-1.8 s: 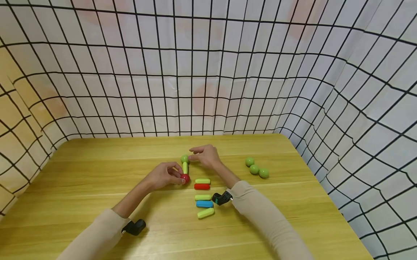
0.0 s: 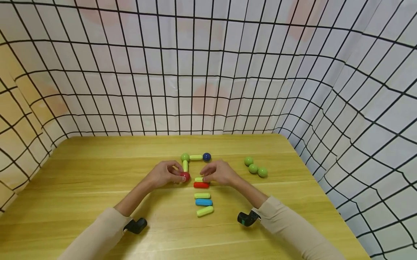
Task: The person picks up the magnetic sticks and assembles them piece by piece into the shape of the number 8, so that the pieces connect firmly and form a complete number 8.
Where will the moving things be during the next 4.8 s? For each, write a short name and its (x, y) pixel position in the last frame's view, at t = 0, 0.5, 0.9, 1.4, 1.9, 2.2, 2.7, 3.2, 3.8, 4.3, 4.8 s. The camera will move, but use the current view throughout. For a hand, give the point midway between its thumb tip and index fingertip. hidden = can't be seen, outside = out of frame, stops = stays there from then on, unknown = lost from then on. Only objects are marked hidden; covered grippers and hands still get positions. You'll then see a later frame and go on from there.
right hand: (205, 177) (205, 178) (205, 178) (203, 178) (204, 178) (203, 178) (202, 177) (202, 176) (220, 166) (243, 157) (250, 156)

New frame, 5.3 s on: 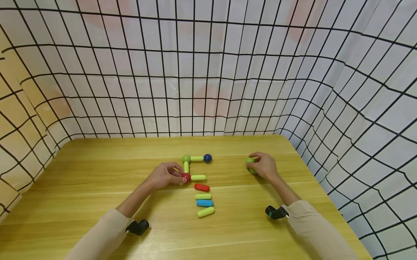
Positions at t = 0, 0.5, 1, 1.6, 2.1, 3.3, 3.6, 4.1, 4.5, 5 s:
green magnetic ball: (250, 161) (244, 159) (223, 170) (216, 175) (214, 177) (211, 177) (211, 177) hidden hidden hidden
right hand: (250, 160) (245, 157) (223, 169) (216, 175) (214, 176) (212, 175) (212, 175) (208, 179) (204, 185) (203, 188)

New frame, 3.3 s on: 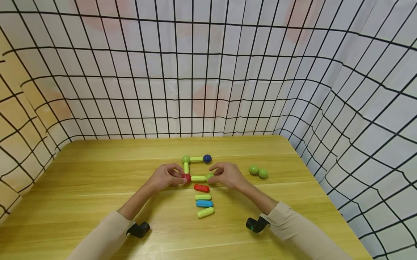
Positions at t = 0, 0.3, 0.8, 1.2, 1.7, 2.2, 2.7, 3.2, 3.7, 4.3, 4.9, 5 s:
red magnetic stick: (202, 188) (202, 188) (202, 188) (201, 188) (200, 189) (200, 189) (202, 175) (209, 165) stops
right hand: (212, 175) (211, 175) (207, 179) (204, 186) (202, 189) (202, 190) (205, 176) (211, 166) stops

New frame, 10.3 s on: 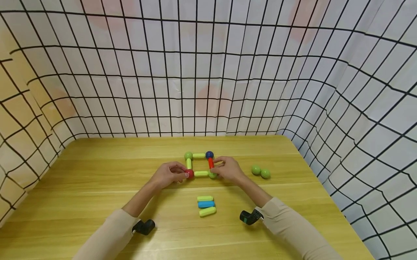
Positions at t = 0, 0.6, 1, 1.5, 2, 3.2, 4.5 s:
yellow-green magnetic stick: (205, 198) (205, 198) (205, 198) (205, 198) (205, 199) (203, 193) (194, 184)
right hand: (214, 166) (216, 163) (207, 176) (204, 192) (206, 197) (205, 193) (197, 184)

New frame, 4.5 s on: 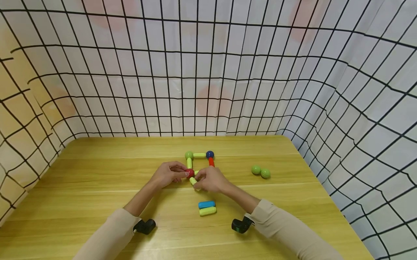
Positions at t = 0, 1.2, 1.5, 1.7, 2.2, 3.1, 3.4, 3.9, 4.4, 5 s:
right hand: (197, 184) (194, 187) (194, 187) (194, 187) (193, 185) (193, 185) (194, 184) (194, 181) (193, 180) (210, 170)

